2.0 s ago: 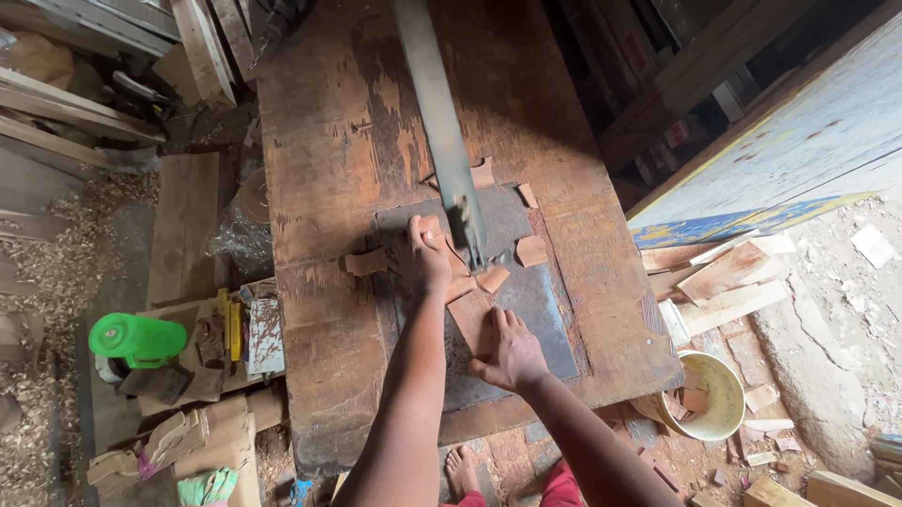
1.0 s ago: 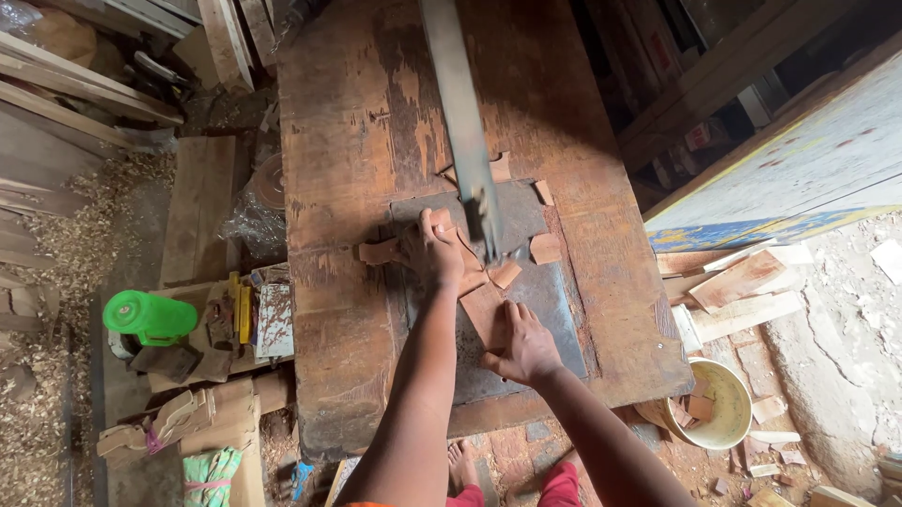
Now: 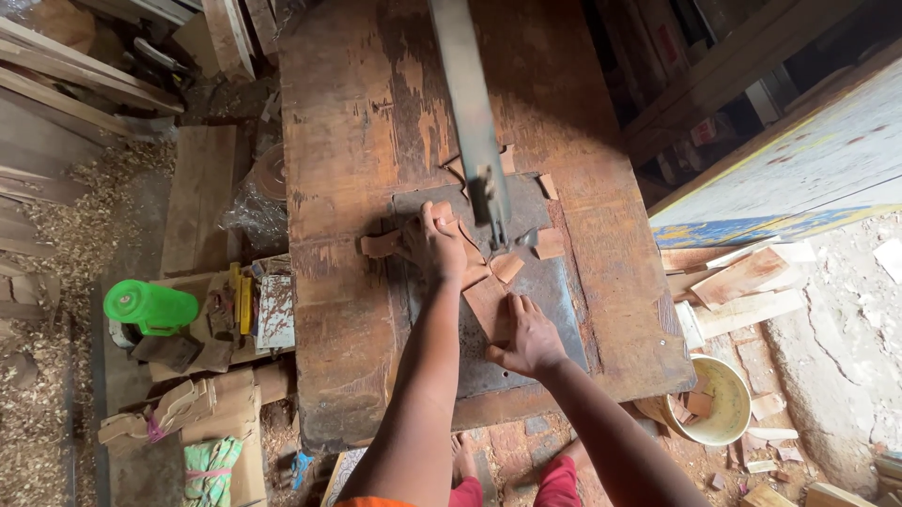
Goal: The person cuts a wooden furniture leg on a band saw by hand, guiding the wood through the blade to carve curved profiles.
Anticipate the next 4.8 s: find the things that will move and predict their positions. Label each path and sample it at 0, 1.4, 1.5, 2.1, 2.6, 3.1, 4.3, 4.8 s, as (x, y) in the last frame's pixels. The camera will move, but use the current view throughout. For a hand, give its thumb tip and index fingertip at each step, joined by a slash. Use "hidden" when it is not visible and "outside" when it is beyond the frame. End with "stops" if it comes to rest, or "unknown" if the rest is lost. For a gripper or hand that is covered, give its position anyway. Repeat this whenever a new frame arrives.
left hand: (440, 219)/(428, 200) (437, 222)/(424, 206) (438, 225)/(426, 208) (433, 225)/(419, 206) (434, 226)/(418, 210) (434, 231)/(415, 212) (430, 231)/(411, 217) (424, 232)/(406, 218)
right hand: (490, 353)/(517, 293) (497, 352)/(520, 290) (495, 352)/(521, 290) (500, 351)/(519, 288) (504, 347)/(518, 284) stops

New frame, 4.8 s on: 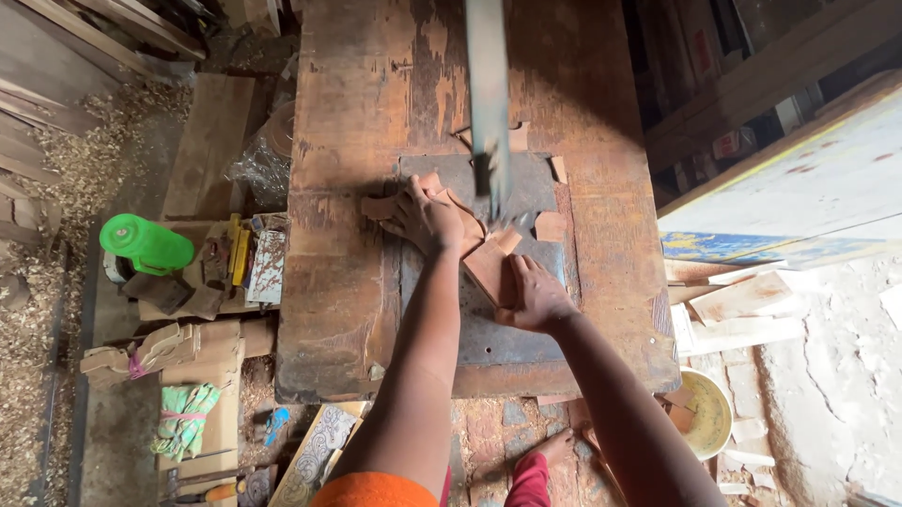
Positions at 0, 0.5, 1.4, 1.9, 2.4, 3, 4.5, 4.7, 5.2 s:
reddish wooden furniture leg: (474, 246) (494, 312) (548, 324) (572, 295) (581, 290) stops
left hand: (428, 190)/(411, 174) (464, 250)/(457, 224) (580, 389)/(537, 350) (619, 295)/(600, 291) (612, 271)/(592, 278) (595, 264)/(582, 270) (592, 271)/(579, 268) stops
right hand: (499, 314)/(515, 255) (506, 396)/(540, 339) (561, 351)/(568, 319) (604, 364)/(623, 298) (620, 355)/(627, 288) (621, 348)/(626, 281) (608, 342)/(609, 276) stops

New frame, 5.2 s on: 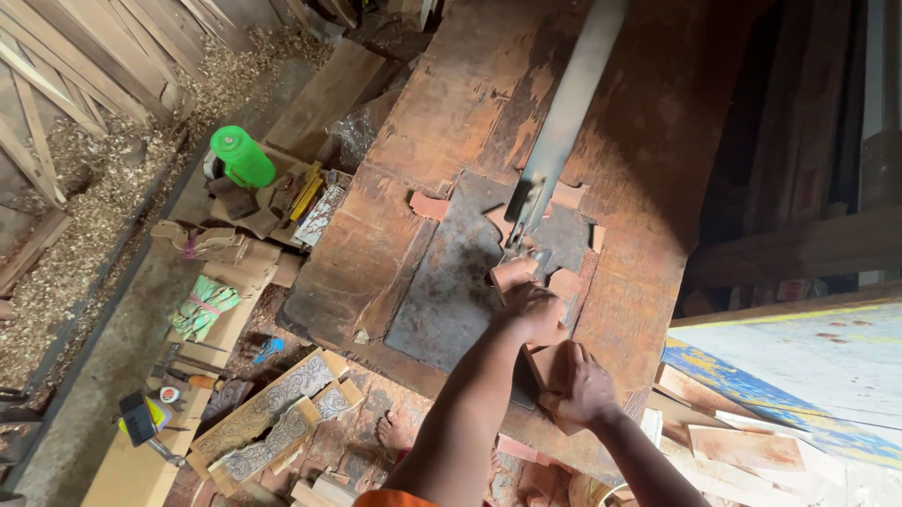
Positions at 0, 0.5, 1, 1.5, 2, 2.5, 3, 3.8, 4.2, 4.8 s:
left hand: (556, 327)/(548, 323) (559, 329)/(551, 324) (557, 326)/(547, 324) (556, 319)/(546, 315) (557, 324)/(545, 317) (560, 327)/(549, 319) (574, 331)/(563, 323) (563, 330)/(559, 319) stops

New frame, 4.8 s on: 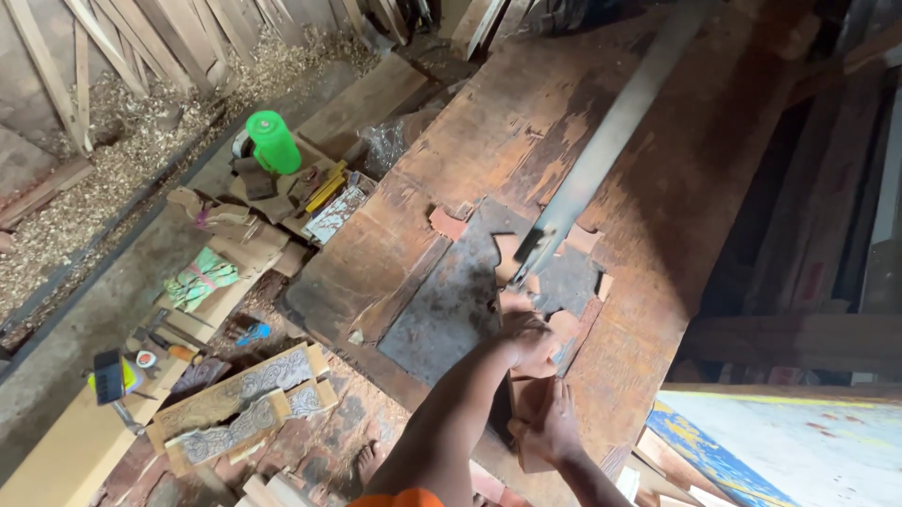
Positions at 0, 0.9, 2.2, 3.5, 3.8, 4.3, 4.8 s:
left hand: (551, 367)/(542, 357) (549, 364)/(537, 359) (562, 445)/(514, 402) (555, 447)/(504, 400) (557, 444)/(505, 401) (542, 446)/(493, 401) (523, 447)/(483, 396)
right hand: (513, 424)/(552, 376) (511, 420)/(548, 378) (569, 308)/(574, 295) (530, 288)/(526, 283) (526, 287)/(519, 281) stops

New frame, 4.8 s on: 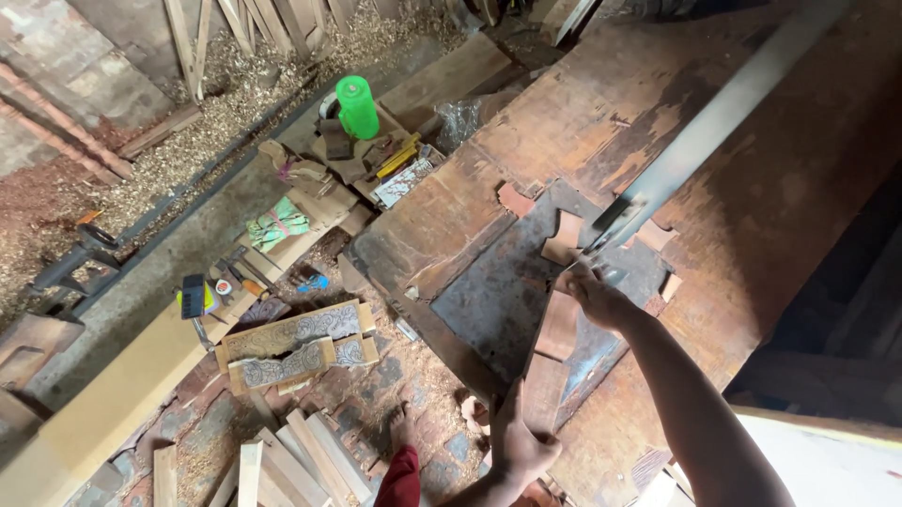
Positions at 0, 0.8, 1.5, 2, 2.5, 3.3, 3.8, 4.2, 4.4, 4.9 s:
reddish wooden furniture leg: (552, 356) (545, 354) (536, 350) (528, 349) (518, 338) (521, 327) (516, 317) stops
left hand: (546, 434)/(515, 377) (531, 427)/(504, 371) (520, 427)/(495, 369) (498, 417)/(483, 362) (489, 398)/(469, 344) (487, 382)/(470, 324) (482, 366)/(470, 310) (487, 363)/(470, 314) stops

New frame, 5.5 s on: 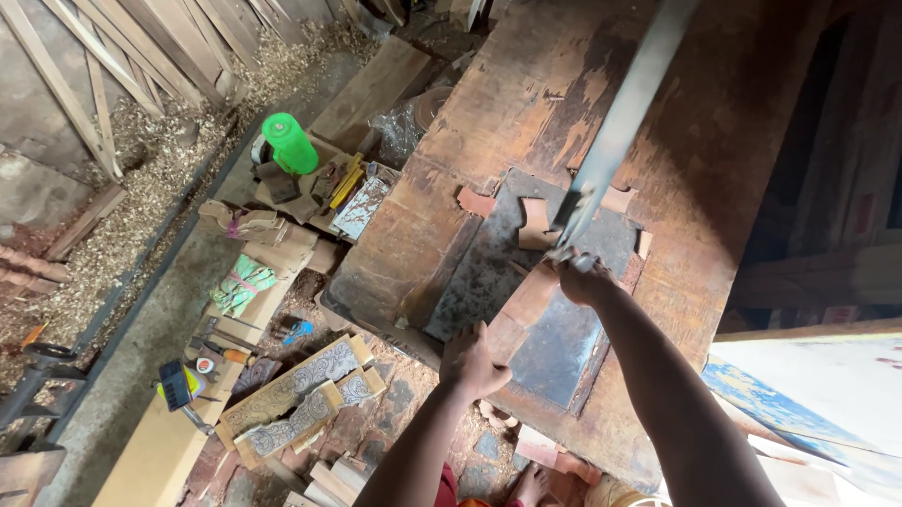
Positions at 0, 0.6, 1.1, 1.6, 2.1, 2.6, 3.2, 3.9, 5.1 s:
left hand: (505, 370)/(480, 330) (508, 370)/(481, 326) (507, 367)/(478, 319) (508, 364)/(478, 311) (501, 364)/(476, 315) (504, 363)/(476, 314) (505, 363)/(477, 317) (505, 361)/(479, 325) (509, 361)/(480, 316)

